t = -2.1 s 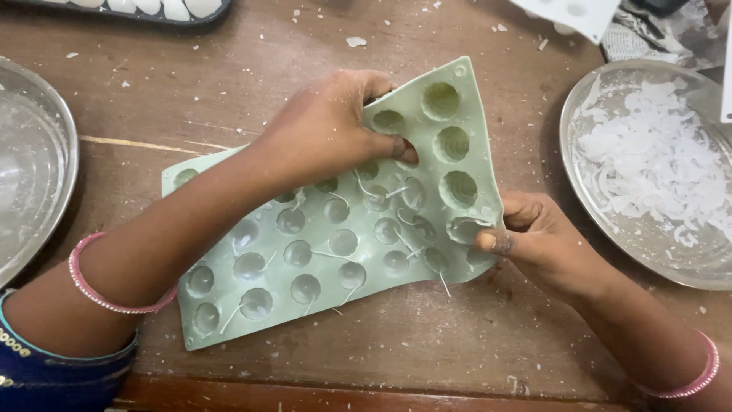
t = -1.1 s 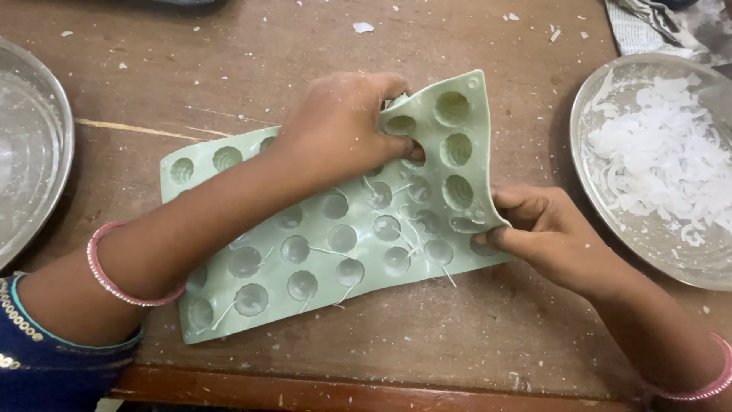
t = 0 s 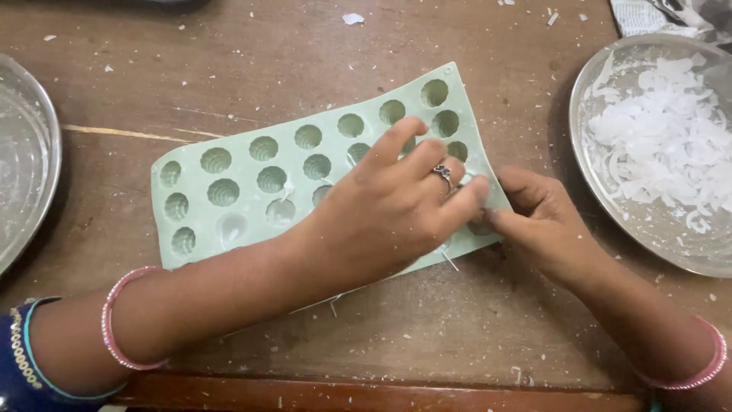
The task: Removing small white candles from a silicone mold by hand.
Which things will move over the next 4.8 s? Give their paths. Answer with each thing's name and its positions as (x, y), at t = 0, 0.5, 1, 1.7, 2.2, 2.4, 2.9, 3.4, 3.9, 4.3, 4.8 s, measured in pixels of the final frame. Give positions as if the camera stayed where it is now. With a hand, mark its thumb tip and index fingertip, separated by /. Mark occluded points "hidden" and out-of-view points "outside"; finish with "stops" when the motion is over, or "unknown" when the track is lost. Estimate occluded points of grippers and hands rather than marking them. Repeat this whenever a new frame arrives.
green silicone mold: (320, 195) (323, 203) (325, 202) (322, 188) (306, 166) (309, 152) (325, 172) stops
small white candle: hidden hidden hidden (420, 327) (340, 255) (363, 289) (409, 302) (406, 304) (390, 314) hidden hidden
small white candle: hidden (475, 205) (477, 206) (474, 188) (443, 222) (434, 233) (441, 265) (439, 267) (435, 287) (437, 275) (440, 272)
small white candle: (201, 311) (201, 311) (201, 311) (201, 311) (163, 210) (150, 186) (172, 199) (176, 189) (168, 181) stops
small white candle: (252, 294) (252, 294) (252, 294) (252, 294) (211, 211) (200, 195) (216, 210) (219, 204) stops
left hand: (451, 203)/(481, 170) (443, 191)/(452, 152) (422, 204)/(456, 148) (438, 321)/(459, 319) (363, 229)/(358, 247) (388, 251)/(377, 261) (419, 251)/(426, 276) (424, 256)/(428, 285) (411, 271)/(418, 288) (413, 264)/(415, 295) (416, 262)/(413, 291)
right hand: (485, 212)/(467, 197) (471, 222)/(456, 201) (478, 218)/(454, 182) (502, 173)/(466, 199) (454, 215)/(454, 237) (444, 238)/(439, 252) (442, 252)/(455, 277) (458, 259)/(451, 279) (461, 276)/(435, 295) (467, 261)/(444, 314) (468, 262)/(452, 305)

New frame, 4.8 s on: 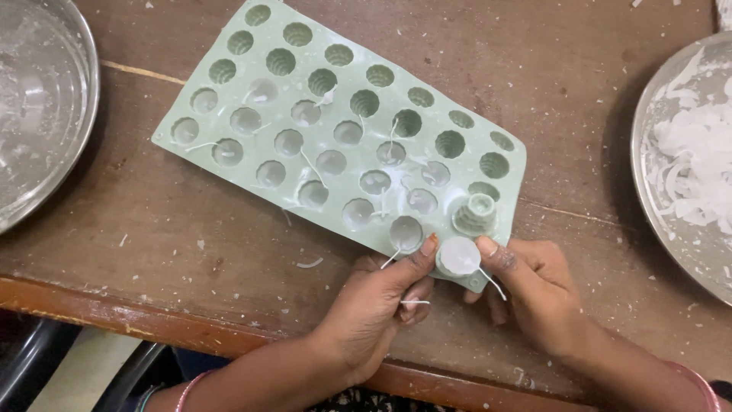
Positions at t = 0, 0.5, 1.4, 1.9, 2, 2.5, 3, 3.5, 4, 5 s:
green silicone mold: (348, 135) (350, 136) (347, 131) (366, 148) stops
small white candle: hidden hidden (416, 287) (417, 303) (404, 306) (191, 187) hidden hidden hidden hidden
small white candle: (457, 256) (466, 263) (502, 270) (429, 270) (407, 257) (205, 146) outside hidden hidden hidden
small white candle: (184, 130) (224, 158) stops
small white candle: (228, 152) (263, 179) stops
left hand: (432, 242)/(424, 271) (436, 247)/(431, 277) (419, 237)/(449, 270) (424, 249)/(442, 299) (434, 272)/(427, 311) (211, 160)/(229, 125) outside outside outside outside
right hand: (492, 249)/(466, 291) (458, 285)/(491, 248) (480, 271)/(510, 242) (468, 307)/(462, 249) (488, 298)/(490, 244) (499, 267)/(507, 231) (493, 270)/(511, 204) (489, 270)/(493, 213) (487, 273)/(481, 240) (482, 271)/(487, 223)

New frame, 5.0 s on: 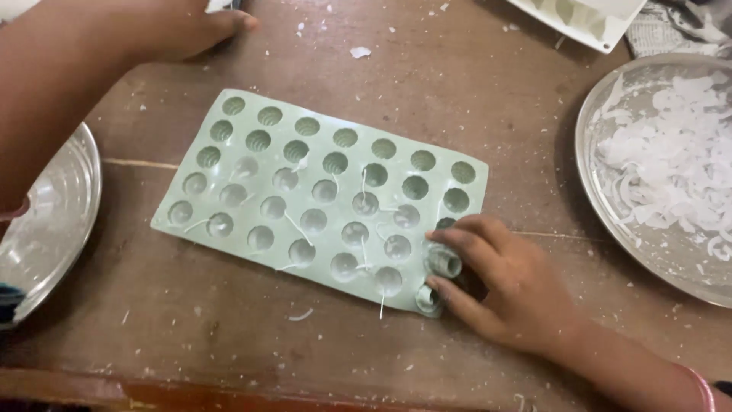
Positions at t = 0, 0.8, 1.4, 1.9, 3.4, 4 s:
green silicone mold: (324, 192) (327, 196) (319, 200) (323, 206) (394, 188) (408, 185)
small white candle: (180, 213) (180, 213) (180, 213) (180, 213) hidden (290, 281)
small white candle: (220, 225) (220, 225) (220, 225) (220, 225) hidden (335, 269)
left hand: (242, 12)/(219, 9) (417, 294)/(433, 279) (408, 304)/(429, 288) (383, 275)/(394, 261) (378, 266)/(375, 253) (284, 161)/(220, 207)
right hand: (433, 286)/(430, 241) (479, 266)/(457, 230) (458, 264)/(431, 241) (454, 290)/(435, 271) (585, 177)/(569, 186) (480, 252)/(470, 232)

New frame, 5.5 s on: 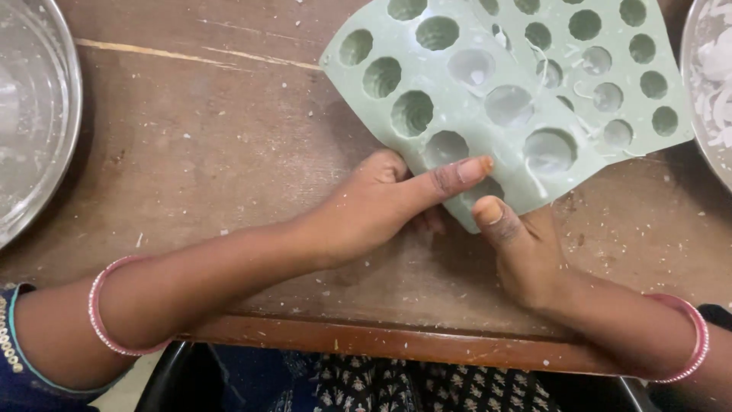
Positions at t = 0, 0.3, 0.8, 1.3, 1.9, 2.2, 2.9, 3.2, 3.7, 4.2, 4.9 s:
green silicone mold: (526, 86) (521, 85) (522, 71) stops
small white candle: (483, 195) (461, 196) (448, 169) (448, 170) (452, 176) (452, 176) (459, 186) (467, 192) (482, 195) (432, 185) (421, 199)
small white candle: (549, 152) (536, 157) (515, 145) (502, 150) (505, 147) (505, 144) (502, 141) (500, 142) (500, 143) (506, 147) (494, 149)
left hand: (473, 177)/(465, 210) (461, 175)/(484, 165) (440, 154)/(452, 165) (437, 150)/(445, 158) (440, 149)/(452, 173) (440, 144)/(460, 173) (441, 149)/(440, 184) (443, 152)/(442, 192) (442, 153)/(445, 189) (443, 158)/(434, 193) (436, 165)/(430, 213)
right hand: (488, 204)/(456, 161) (513, 161)/(468, 149) (479, 151)/(473, 138) (469, 156)/(449, 170) (479, 153)/(453, 180) (478, 153)/(455, 198) (473, 143)/(427, 160) (473, 145)/(431, 156) (475, 148)/(427, 169) (468, 175)/(413, 213) (453, 192)/(436, 176)

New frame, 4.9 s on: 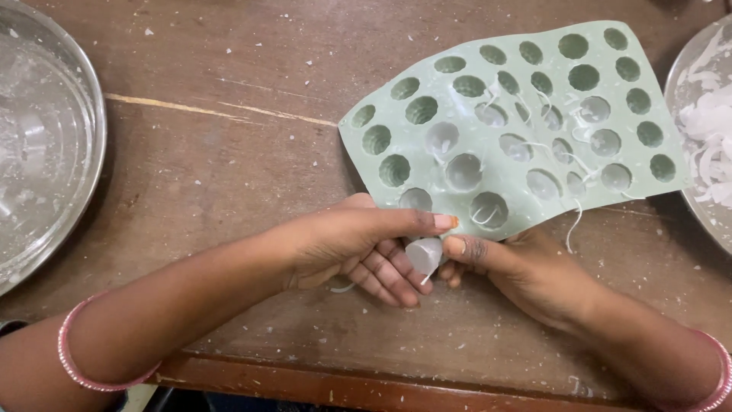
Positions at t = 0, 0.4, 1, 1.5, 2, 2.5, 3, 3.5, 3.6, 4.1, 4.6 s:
green silicone mold: (515, 135) (514, 129) (534, 121) (529, 127) (536, 119) (528, 113) (514, 117) (518, 117) (521, 113) stops
small white candle: (423, 255) (427, 263) (308, 34) outside hidden hidden hidden hidden hidden hidden hidden
small white candle: (488, 211) (493, 202) (498, 189) (488, 196) (481, 192) (467, 189) (460, 197) (459, 197) (460, 195) (463, 197) (462, 186)
left hand: (438, 219)/(433, 259) (447, 239)/(452, 250) (390, 126)/(397, 94) outside outside (431, 159)/(422, 153) (435, 196)/(414, 154) (434, 196)/(415, 155) (434, 196)/(414, 153) (434, 195)/(414, 154) (432, 189)/(407, 147)
right hand: (455, 241)/(440, 224) (468, 219)/(446, 219) (481, 200)/(466, 205) (471, 207)/(461, 225) (466, 208)/(459, 211) (494, 187)/(446, 223) (491, 184)/(445, 219) (489, 183)/(451, 202) (492, 184)/(447, 206) (492, 182)/(467, 179) (490, 178)/(468, 178)

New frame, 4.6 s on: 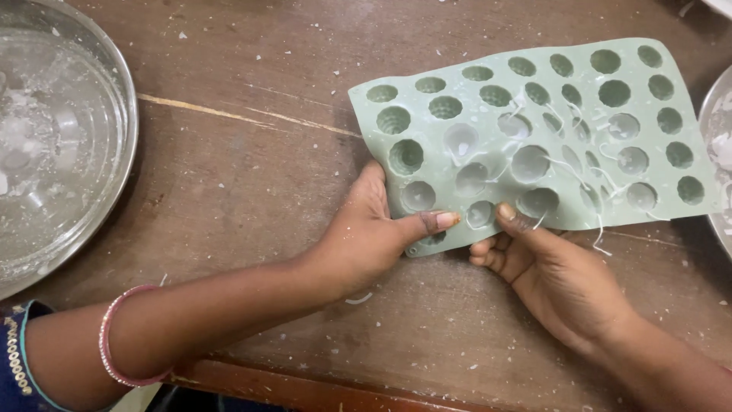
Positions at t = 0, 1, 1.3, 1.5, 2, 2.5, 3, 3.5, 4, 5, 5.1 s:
green silicone mold: (541, 140) (537, 141) (536, 140) (534, 141) (536, 140) (535, 140) (535, 142) (539, 140) (539, 140) (529, 150) (527, 142)
small white candle: (480, 214) (475, 214) (475, 212) (475, 212) (476, 212) (483, 215) (477, 213) (488, 213) (514, 226) (462, 238) (444, 220)
left hand: (450, 217)/(426, 172) (445, 212)/(422, 169) (446, 211)/(422, 165) (444, 209)/(418, 160) (446, 210)/(419, 159) (451, 212)/(439, 168) (445, 211)/(437, 173) (450, 212)/(451, 185) (450, 213)/(447, 179) (454, 253)/(458, 209) (446, 244)/(447, 201)
right hand: (509, 207)/(486, 205) (507, 208)/(481, 224) (507, 208)/(480, 226) (508, 210)/(483, 225) (506, 209)/(482, 230) (510, 205)/(499, 220) (505, 207)/(482, 220) (510, 204)/(495, 211) (520, 206)/(493, 202) (493, 231)/(467, 258) (494, 230)/(467, 256)

